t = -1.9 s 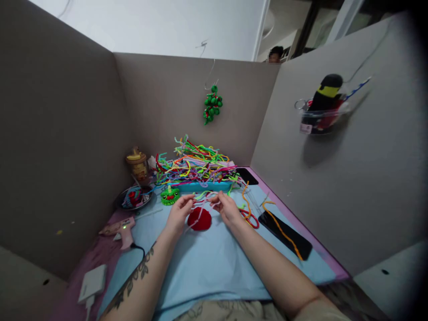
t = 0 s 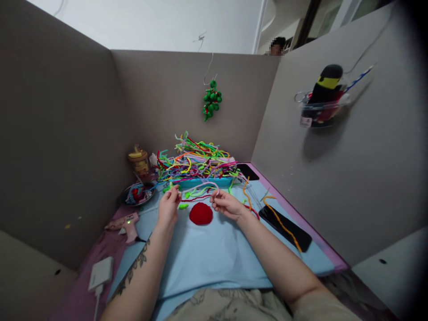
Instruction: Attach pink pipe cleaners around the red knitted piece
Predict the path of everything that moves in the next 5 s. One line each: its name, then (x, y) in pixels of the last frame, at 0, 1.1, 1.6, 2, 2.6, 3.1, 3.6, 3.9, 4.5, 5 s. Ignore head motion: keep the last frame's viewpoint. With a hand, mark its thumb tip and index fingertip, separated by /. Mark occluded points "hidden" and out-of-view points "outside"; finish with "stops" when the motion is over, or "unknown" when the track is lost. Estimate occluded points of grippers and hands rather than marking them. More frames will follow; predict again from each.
light pink pipe cleaner: (199, 185) (194, 191) (193, 190) (194, 182) (171, 204) (170, 205) (196, 200) (196, 196) (166, 217) (161, 218)
left hand: (178, 188)/(178, 187) (165, 189)/(163, 190) (162, 185)/(161, 188) (170, 187)/(155, 182) (201, 206)/(204, 205) (201, 206)/(205, 205) (195, 201)/(193, 207) (193, 198)/(191, 203) (201, 208)/(208, 203) (201, 206)/(203, 207)
right hand: (215, 202)/(214, 196) (226, 196)/(223, 196) (224, 197)/(221, 197) (218, 195)/(218, 190) (207, 206)/(206, 204) (209, 203)/(207, 207) (219, 194)/(217, 198) (223, 191)/(222, 195) (209, 204)/(208, 208) (216, 180)/(214, 178)

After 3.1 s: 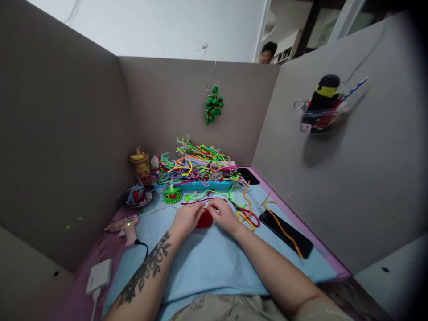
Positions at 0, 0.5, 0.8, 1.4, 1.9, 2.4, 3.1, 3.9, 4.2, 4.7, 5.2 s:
light pink pipe cleaner: (171, 207) (197, 203) (197, 199) (166, 220) (161, 220) (161, 220) (162, 219) hidden hidden hidden hidden
light pink pipe cleaner: hidden hidden hidden hidden hidden hidden (226, 171) (225, 166) (229, 168) (229, 166) (241, 162)
left hand: (202, 209)/(205, 208) (196, 203)/(193, 209) (194, 201)/(192, 206) (202, 211)/(209, 206) (202, 209)/(204, 210) (201, 209)/(203, 210) (201, 209)/(203, 210) (203, 186)/(204, 187) (203, 184)/(203, 186) (193, 175)/(194, 172) (185, 167)/(182, 168)
right hand: (209, 206)/(208, 210) (220, 198)/(218, 201) (224, 194)/(222, 198) (209, 207)/(208, 211) (216, 184)/(215, 181) (219, 176)/(219, 178) (234, 170)/(234, 174) (232, 161)/(234, 164) (236, 162)/(239, 166) (237, 161)/(239, 163) (256, 155)/(259, 160)

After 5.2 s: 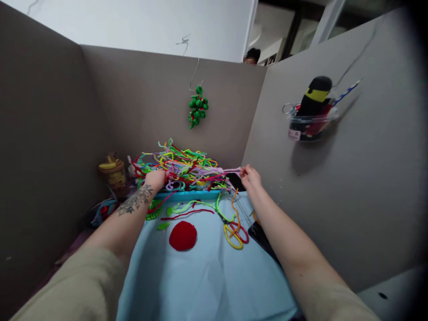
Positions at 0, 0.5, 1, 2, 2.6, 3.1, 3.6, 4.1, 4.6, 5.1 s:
light pink pipe cleaner: hidden hidden hidden (188, 222) (189, 222) (170, 253) (170, 259) (171, 260) (172, 258) (174, 259)
light pink pipe cleaner: (228, 170) (254, 165) (199, 197) (195, 221) (196, 222) (194, 237) (192, 250) stops
left hand: (167, 178)/(164, 178) (165, 188)/(164, 181) (158, 196)/(159, 194) (190, 225)/(191, 223) (191, 225)/(192, 225) (187, 222)/(189, 227) (190, 229)/(190, 236) (189, 227)/(188, 232) (191, 225)/(189, 230) (190, 228)/(183, 218)
right hand: (244, 163)/(247, 168) (292, 151)/(290, 155) (207, 197)/(203, 188) (194, 223)/(199, 217) (194, 225)/(193, 224) (192, 225)/(190, 225) (189, 231)/(193, 225) (189, 231)/(192, 227) (190, 229)/(193, 232) (191, 231)/(188, 223)

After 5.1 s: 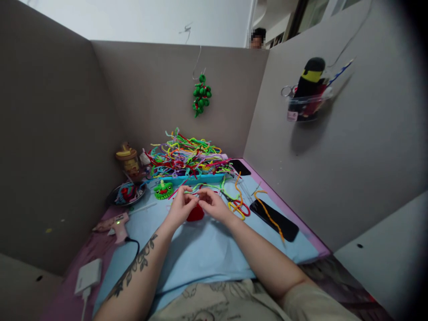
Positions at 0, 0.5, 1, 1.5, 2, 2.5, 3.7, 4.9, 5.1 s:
light pink pipe cleaner: (187, 222) (190, 213) (192, 204) (194, 196) hidden hidden hidden hidden (193, 196)
light pink pipe cleaner: (202, 218) (201, 211) (200, 204) (200, 198) hidden hidden hidden hidden (200, 201)
left hand: (199, 199)/(192, 192) (200, 198)/(192, 193) (197, 200)/(194, 199) (197, 200)/(196, 196) (197, 199)/(198, 201) (196, 199)/(196, 204) (199, 200)/(196, 208) (199, 201)/(197, 207) (191, 196)/(190, 203)
right hand: (199, 202)/(196, 196) (197, 207)/(193, 197) (201, 202)/(195, 203) (201, 202)/(196, 197) (201, 201)/(197, 202) (201, 200)/(197, 202) (202, 202)/(200, 205) (201, 204)/(199, 205) (202, 203)/(198, 198)

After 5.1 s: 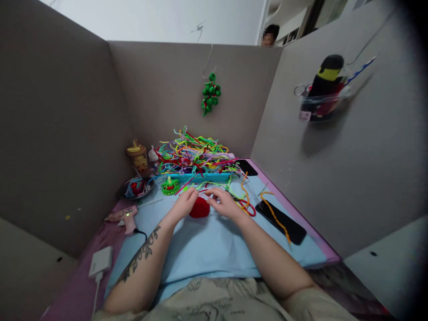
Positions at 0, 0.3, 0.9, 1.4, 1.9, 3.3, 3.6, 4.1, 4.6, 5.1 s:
light pink pipe cleaner: (199, 193) (202, 191) (203, 191) (202, 197) (199, 192) (174, 208) (171, 211) (142, 203) (143, 211) (145, 211)
light pink pipe cleaner: (206, 197) (207, 194) (207, 196) (208, 198) (205, 191) (198, 180) (190, 185) (175, 193) (168, 210) (169, 209)
left hand: (197, 192)/(197, 199) (201, 193)/(204, 195) (203, 194)/(202, 199) (203, 197)/(202, 198) (197, 193)/(197, 197) (170, 182)/(170, 184) (160, 180)/(161, 181) (204, 198)/(209, 194) (203, 197)/(205, 197) (204, 200)/(206, 202)
right hand: (208, 200)/(204, 195) (210, 196)/(207, 199) (209, 198)/(208, 198) (208, 197)/(206, 198) (209, 194)/(207, 195) (229, 183)/(226, 184) (223, 191)/(221, 195) (210, 196)/(207, 198) (230, 183)/(230, 187) (253, 185)/(250, 185)

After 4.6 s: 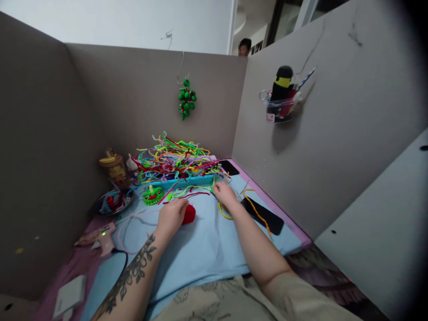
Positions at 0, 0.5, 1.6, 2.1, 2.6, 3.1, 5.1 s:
light pink pipe cleaner: (120, 228) (123, 228) (122, 238) (129, 231) (135, 224) (137, 224) (137, 220)
light pink pipe cleaner: (150, 223) (151, 222) (154, 224) (177, 213) (170, 218) stops
left hand: (187, 204)/(189, 204) (188, 207)/(190, 208) (190, 210)/(192, 213) (144, 178)/(144, 172) (139, 173)/(139, 169) unknown
right hand: (214, 186)/(214, 190) (235, 185)/(233, 185) (193, 208)/(196, 214) (195, 207)/(197, 212) (195, 208)/(195, 214) stops

